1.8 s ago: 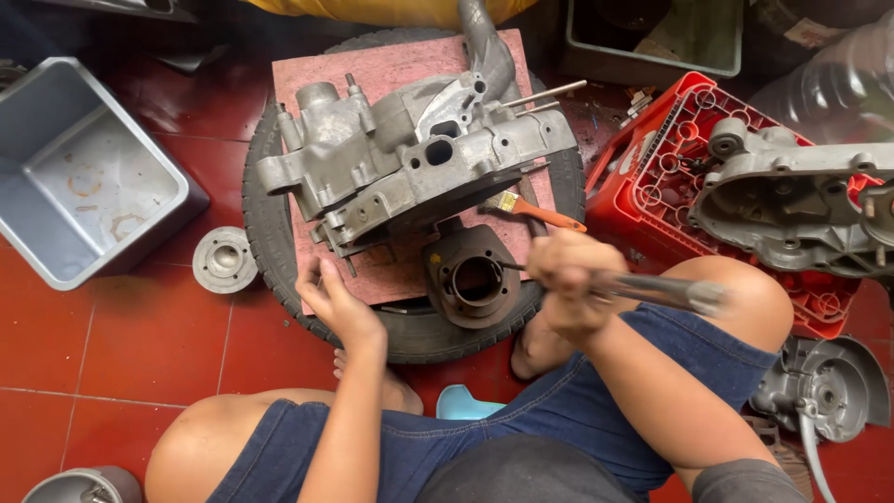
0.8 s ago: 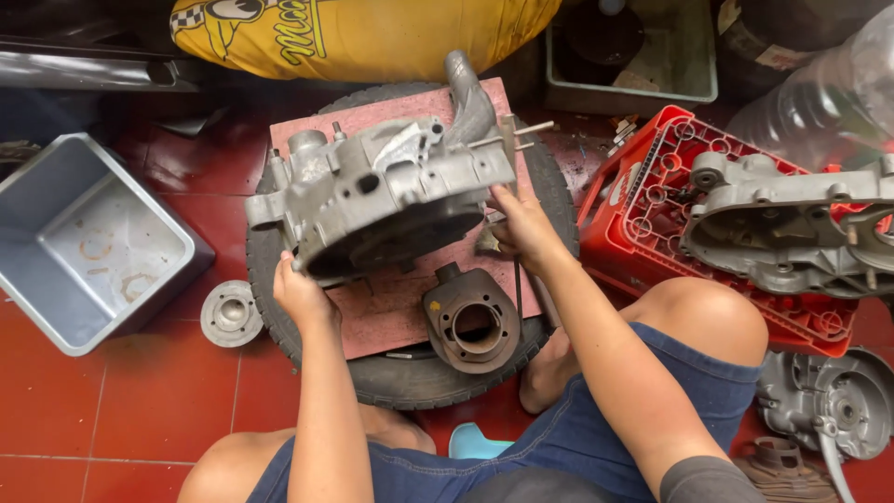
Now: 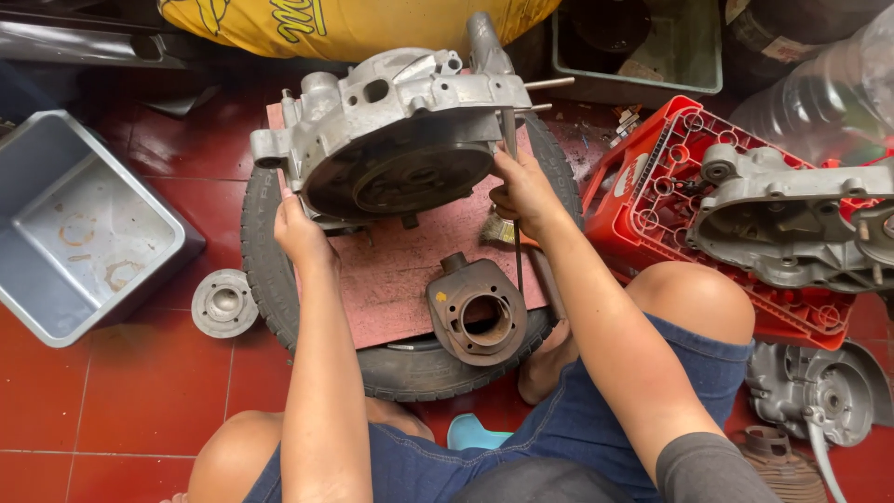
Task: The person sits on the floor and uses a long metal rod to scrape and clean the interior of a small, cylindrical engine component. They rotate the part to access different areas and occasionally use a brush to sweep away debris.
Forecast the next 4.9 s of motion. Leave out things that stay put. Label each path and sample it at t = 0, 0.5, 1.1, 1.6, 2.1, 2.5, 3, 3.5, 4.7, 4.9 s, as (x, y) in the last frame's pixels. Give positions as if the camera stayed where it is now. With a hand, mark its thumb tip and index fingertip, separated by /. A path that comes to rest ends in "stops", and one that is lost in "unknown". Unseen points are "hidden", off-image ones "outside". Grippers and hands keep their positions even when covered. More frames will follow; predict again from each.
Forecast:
long metal rod with tubular handle: (513, 189) (521, 187) (525, 178) (529, 180) (527, 178) (611, 197) (592, 236) (667, 256) (543, 310) (550, 290)
rusty finned engine cylinder: (476, 310) (476, 310) (476, 310) (476, 310) (476, 310) (476, 310) (482, 310) (485, 304) stops
left hand: (290, 187)/(311, 187) (291, 181)/(299, 175) (284, 184)/(276, 181) (285, 183)/(278, 181) (287, 194)/(293, 197) (373, 274)/(323, 247) (467, 302)/(480, 278) (485, 299)/(499, 284) (504, 298)/(518, 293) (508, 299)/(519, 286)
right hand: (491, 146)/(486, 150) (505, 149)/(495, 151) (481, 168)/(489, 157) (482, 167)/(491, 152) (479, 169)/(492, 160) (595, 175)/(565, 204) (555, 228)/(519, 250) (661, 242)/(592, 254) (498, 318)/(505, 291) (501, 299)/(517, 295)

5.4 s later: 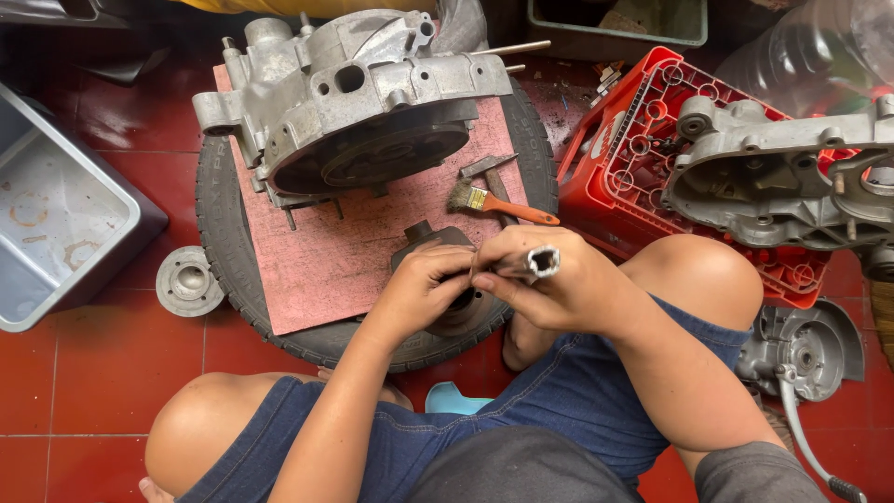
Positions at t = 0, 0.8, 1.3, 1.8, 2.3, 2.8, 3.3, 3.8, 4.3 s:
long metal rod with tubular handle: (513, 267) (538, 274) (545, 273) (539, 272) (537, 274) (524, 254) (515, 252) (507, 255) (516, 263)
left hand: (474, 278)/(488, 267) (481, 279)/(490, 265) (490, 278)/(498, 263) (487, 283)/(498, 267) (481, 282)/(495, 271) (435, 245)/(444, 230) (482, 270)/(488, 256) (490, 272)/(481, 262) (483, 275)/(490, 261)
right hand: (484, 277)/(470, 259) (501, 287)/(494, 281) (500, 280)/(498, 274) (488, 278)/(489, 268) (486, 268)/(483, 256) (475, 272)/(485, 258) (485, 280)/(469, 221) (476, 275)/(473, 264) (468, 291)/(464, 247)

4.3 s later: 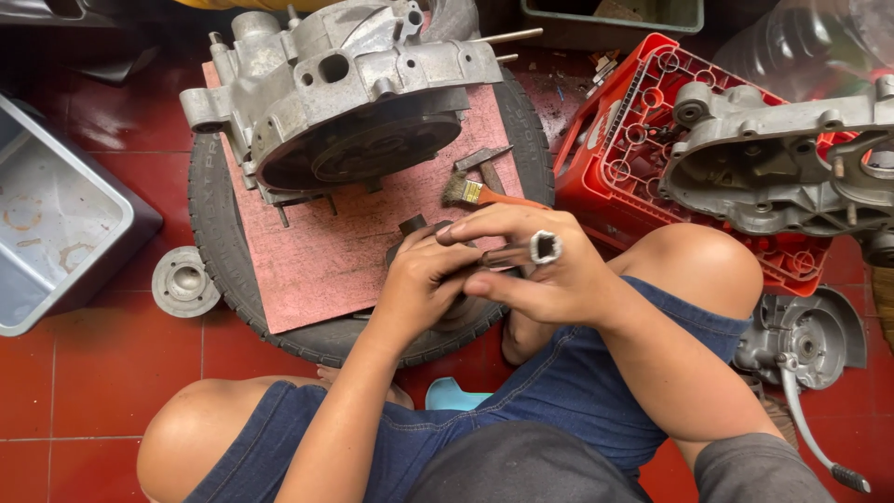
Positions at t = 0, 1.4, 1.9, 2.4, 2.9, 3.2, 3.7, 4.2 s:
long metal rod with tubular handle: (510, 256) (536, 238) (547, 225) (532, 294) (490, 286) (498, 297) (533, 235) (512, 238)
left hand: (478, 269)/(486, 255) (437, 234)/(456, 259) (440, 234)/(457, 255) (436, 235)/(455, 257) stops
right hand: (461, 285)/(456, 241) (467, 248)/(507, 275) (488, 232)/(523, 261) (467, 311)/(523, 330) (439, 282)/(472, 273) (442, 284)/(482, 283) (475, 236)/(506, 234) (465, 228)/(495, 243)

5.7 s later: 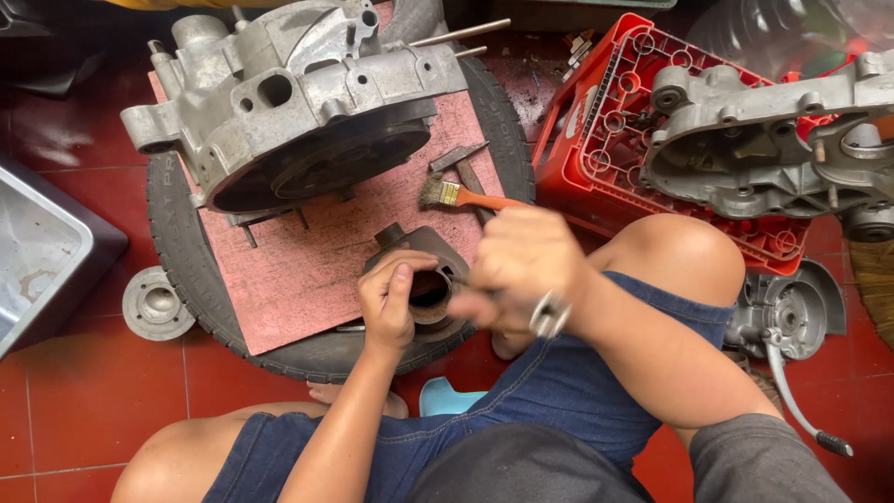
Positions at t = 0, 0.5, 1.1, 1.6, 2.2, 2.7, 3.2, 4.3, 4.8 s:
long metal rod with tubular handle: (511, 299) (490, 349) (544, 274) (571, 311) (610, 186) (603, 176) (607, 177) (684, 222) (642, 310)
rusty finned engine cylinder: (420, 281) (418, 282) (423, 282) (426, 281) (429, 287) (437, 306) (440, 311) (393, 275) (385, 275)
left hand: (402, 265)/(436, 266) (401, 269)/(437, 270) (392, 263)/(437, 264) (368, 244)/(373, 238) (402, 235)/(387, 251) (435, 285)/(411, 264) (452, 344)/(425, 275) (413, 315)/(404, 254) (390, 311)/(380, 255)
right hand: (445, 303)/(482, 291) (440, 353)/(473, 331) (481, 271)/(515, 265) (522, 291)/(534, 304) (636, 128)/(596, 179) (626, 116)/(599, 157) (641, 110)/(607, 159) (794, 164)/(718, 185) (708, 299)/(651, 298)

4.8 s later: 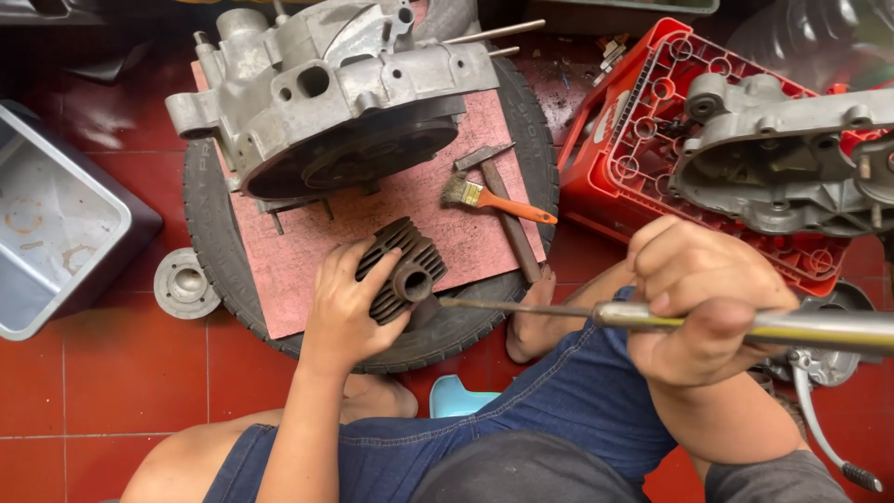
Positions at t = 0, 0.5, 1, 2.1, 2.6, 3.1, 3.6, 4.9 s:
long metal rod with tubular handle: (664, 319) (619, 305) (568, 364) (584, 326) (543, 313) (523, 313) (519, 399) (542, 382)
left hand: (405, 307)/(397, 251) (412, 299)/(403, 246) (381, 279)/(410, 260) (421, 250)/(422, 225) (411, 246)/(412, 219) (412, 241)/(414, 222) (409, 243)/(412, 218) (413, 251)/(392, 209)
right hand: (735, 311)/(673, 306) (646, 285)/(628, 289) (523, 355)/(529, 336) (529, 321)/(563, 295) (479, 304)/(510, 279) (474, 299)/(484, 289) (477, 406)/(479, 406) (488, 362)/(505, 344)

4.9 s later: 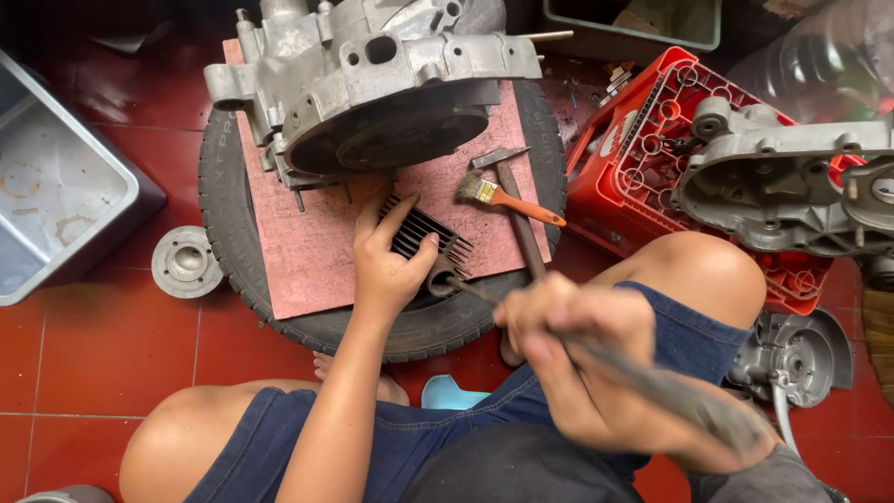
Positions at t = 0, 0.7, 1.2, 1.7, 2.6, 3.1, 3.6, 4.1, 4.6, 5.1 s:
long metal rod with tubular handle: (587, 352) (595, 341) (612, 390) (566, 403) (533, 414) (528, 412) (519, 347) (550, 296) (556, 330) (569, 386)
left hand: (433, 241)/(416, 198) (437, 244)/(419, 201) (432, 239)/(414, 197) (428, 235)/(409, 198) (411, 216)/(383, 191) (410, 219)/(380, 194) (420, 222)/(383, 189) (462, 274)/(391, 217) (446, 284)/(385, 197) (469, 263)/(410, 212)
right hand: (528, 336)/(559, 312) (536, 314)/(527, 326) (569, 360)/(605, 361) (515, 387)/(533, 404) (497, 460)/(538, 470) (498, 463)/(525, 458) (476, 343)/(484, 324) (516, 304)/(522, 282) (521, 321)/(523, 316) (519, 378)/(534, 389)

